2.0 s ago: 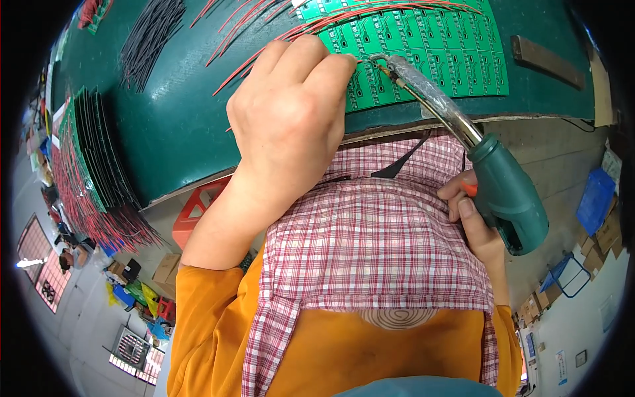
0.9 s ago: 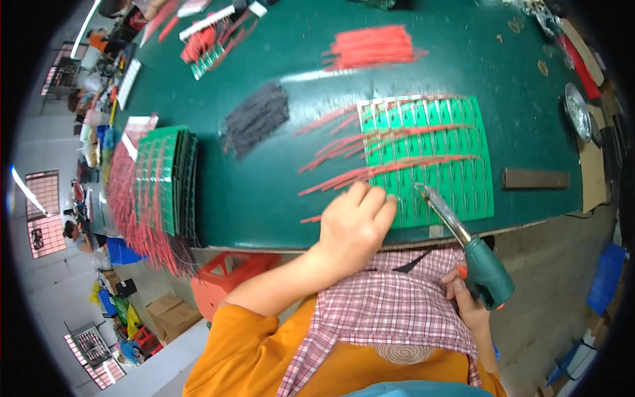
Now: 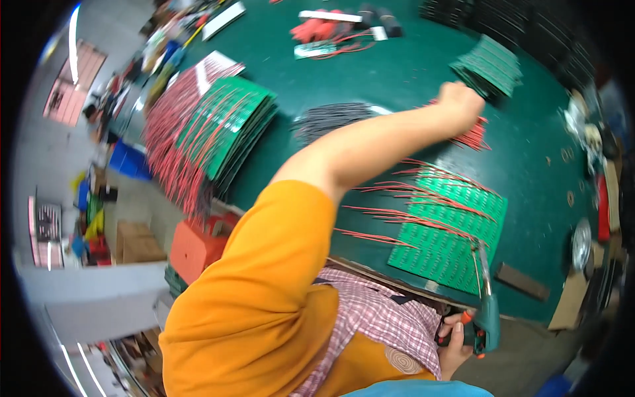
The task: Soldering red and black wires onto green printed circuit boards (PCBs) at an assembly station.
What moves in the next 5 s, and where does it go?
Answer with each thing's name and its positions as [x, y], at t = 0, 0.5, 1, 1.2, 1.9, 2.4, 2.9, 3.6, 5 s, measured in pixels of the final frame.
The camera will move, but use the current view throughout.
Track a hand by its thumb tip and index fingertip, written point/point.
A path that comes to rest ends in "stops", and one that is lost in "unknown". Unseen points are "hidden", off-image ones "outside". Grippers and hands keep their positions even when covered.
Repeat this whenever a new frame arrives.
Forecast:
green soldering gun: [488, 306] [493, 305] [489, 304] [482, 310] [483, 308] [469, 323] [457, 327] [451, 329] [464, 329]
small bunch of red wires: hidden hidden [476, 107] [467, 99] [444, 155] [417, 205] [425, 250] [423, 248] [433, 252]
left hand: [464, 115]/[463, 113] [467, 119]/[468, 117] [461, 109]/[462, 108] [460, 101]/[462, 101] [381, 141]/[375, 138] [404, 194]/[415, 197] [414, 248]/[421, 245] [411, 248]/[417, 245] [420, 246]/[431, 247]
right hand: [454, 325]/[466, 309] [461, 324]/[476, 307] [457, 320]/[470, 306] [454, 323]/[466, 309] [452, 321]/[464, 306] [440, 334]/[450, 318] [426, 339]/[426, 331] [420, 341]/[424, 331] [435, 339]/[436, 331]

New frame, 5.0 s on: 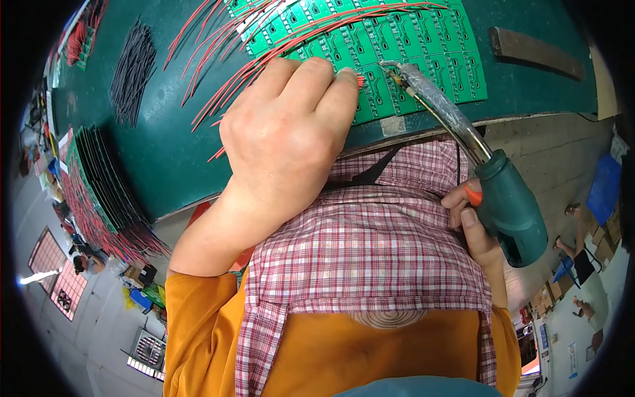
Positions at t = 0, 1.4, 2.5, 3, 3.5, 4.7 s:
green soldering gun: [498, 177] [500, 181] [508, 182] [512, 181] [508, 180] [513, 179]
small bunch of red wires: [358, 81] [393, 70] [416, 67] [416, 66] [435, 62] [449, 59]
left hand: [328, 87]/[345, 77] [355, 74]/[384, 66] [379, 66]/[403, 62] [381, 66]/[408, 62] [399, 62]/[423, 60] [416, 58]/[440, 59]
right hand: [459, 212]/[455, 195] [465, 212]/[469, 187] [471, 212]/[478, 190] [475, 214]/[479, 183] [474, 209]/[480, 190] [475, 203]/[476, 194]

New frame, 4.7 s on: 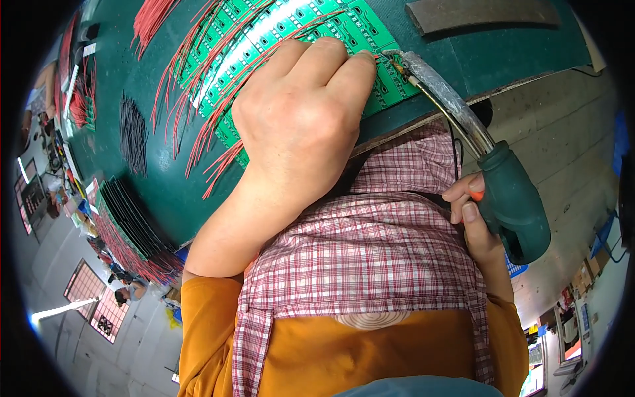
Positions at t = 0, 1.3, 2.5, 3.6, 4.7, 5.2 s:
green soldering gun: [501, 168] [487, 135] [494, 133] [502, 126] [482, 64] outside
small bunch of red wires: [375, 58] outside hidden hidden hidden hidden
small bunch of black wires: hidden hidden [118, 117] [100, 177] [132, 185] [239, 185]
left hand: [340, 70]/[362, 63] outside [120, 118]/[122, 112] [102, 177]/[99, 162] [126, 189]/[125, 174] [225, 191]/[215, 167]
right hand: [459, 204]/[457, 194] [458, 190]/[462, 152] [452, 187]/[457, 142] [456, 181]/[457, 137] [422, 183]/[427, 99] outside

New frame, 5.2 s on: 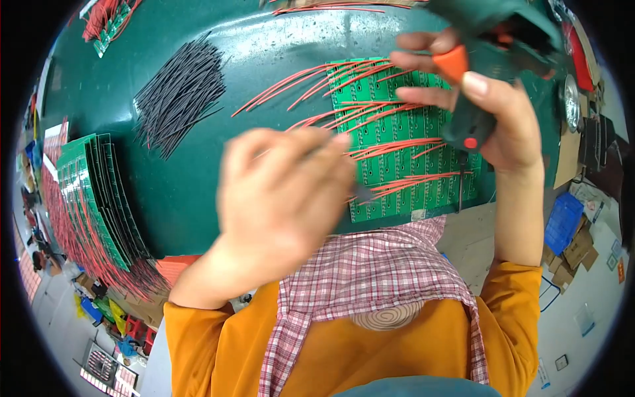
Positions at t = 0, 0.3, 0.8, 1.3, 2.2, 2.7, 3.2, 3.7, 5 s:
green soldering gun: [486, 40] [466, 39] [463, 30] [450, 83] [459, 191] [453, 195] [469, 190] [460, 193] [465, 196]
green circuit board panel: [407, 139] [406, 143] [403, 145] [412, 152] stops
small bunch of black wires: [352, 185] [386, 188] [387, 195] [348, 185] [326, 103] [330, 107] [328, 106] [348, 103] [365, 102]
left hand: [323, 185]/[330, 159] [359, 189]/[364, 166] [356, 190]/[364, 172] [358, 159]/[374, 167] [306, 115]/[314, 95] [300, 117]/[315, 100] [297, 111]/[315, 95] [324, 108]/[335, 97] [341, 109]/[351, 99]
right hand: [482, 77]/[431, 38] [448, 60]/[407, 36] [446, 36]/[395, 16] [447, 178]/[424, 119] [421, 230]/[417, 206] [432, 220]/[425, 197] [432, 230]/[431, 199] [435, 230]/[431, 199] [430, 235]/[435, 209]

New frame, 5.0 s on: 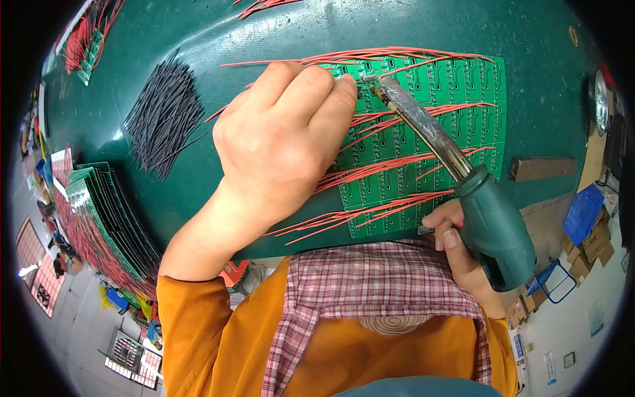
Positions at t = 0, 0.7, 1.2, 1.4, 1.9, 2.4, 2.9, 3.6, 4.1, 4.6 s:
green soldering gun: [481, 194] [504, 206] [489, 199] [483, 198] [499, 201] [490, 199] [499, 198] [507, 193] [495, 198] [509, 196]
small bunch of black wires: [359, 89] [361, 97] [373, 92] [374, 92] [381, 94] [395, 91] [389, 90] [388, 89] [401, 90] [402, 89]
left hand: [332, 100]/[341, 88] [318, 105]/[346, 83] [341, 105]/[357, 86] [343, 107]/[356, 87] [350, 110]/[366, 88] [361, 105]/[377, 86] [357, 100]/[371, 83] [355, 100]/[369, 83] [366, 100]/[385, 80] [366, 95]/[390, 79]
right hand: [439, 236]/[447, 207] [457, 245]/[458, 215] [448, 241]/[456, 213] [444, 242]/[447, 214] [458, 236]/[451, 220] [451, 239]/[458, 216] [459, 240]/[466, 211] [469, 238]/[475, 204] [461, 235]/[457, 215] [464, 237]/[462, 218]

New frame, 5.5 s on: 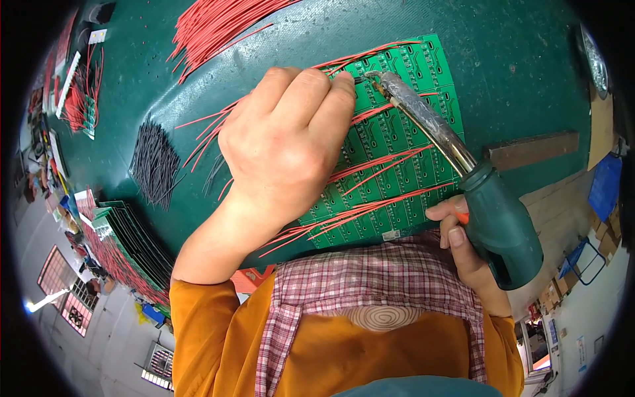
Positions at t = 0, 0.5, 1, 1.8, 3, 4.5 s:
green soldering gun: [484, 188] [507, 186] [497, 187] [497, 189] [507, 188] [535, 176]
small bunch of black wires: [358, 80] [359, 83] [381, 74] [380, 77] [401, 68] hidden
left hand: [329, 102]/[340, 83] [332, 104]/[342, 89] [343, 93]/[367, 75] [346, 102]/[359, 83] [364, 78]/[387, 69] [397, 113]/[388, 101]
right hand: [442, 233]/[448, 205] [455, 231]/[450, 209] [458, 227]/[452, 210] [457, 229]/[451, 212] [465, 227]/[459, 211] [495, 218]/[503, 180]

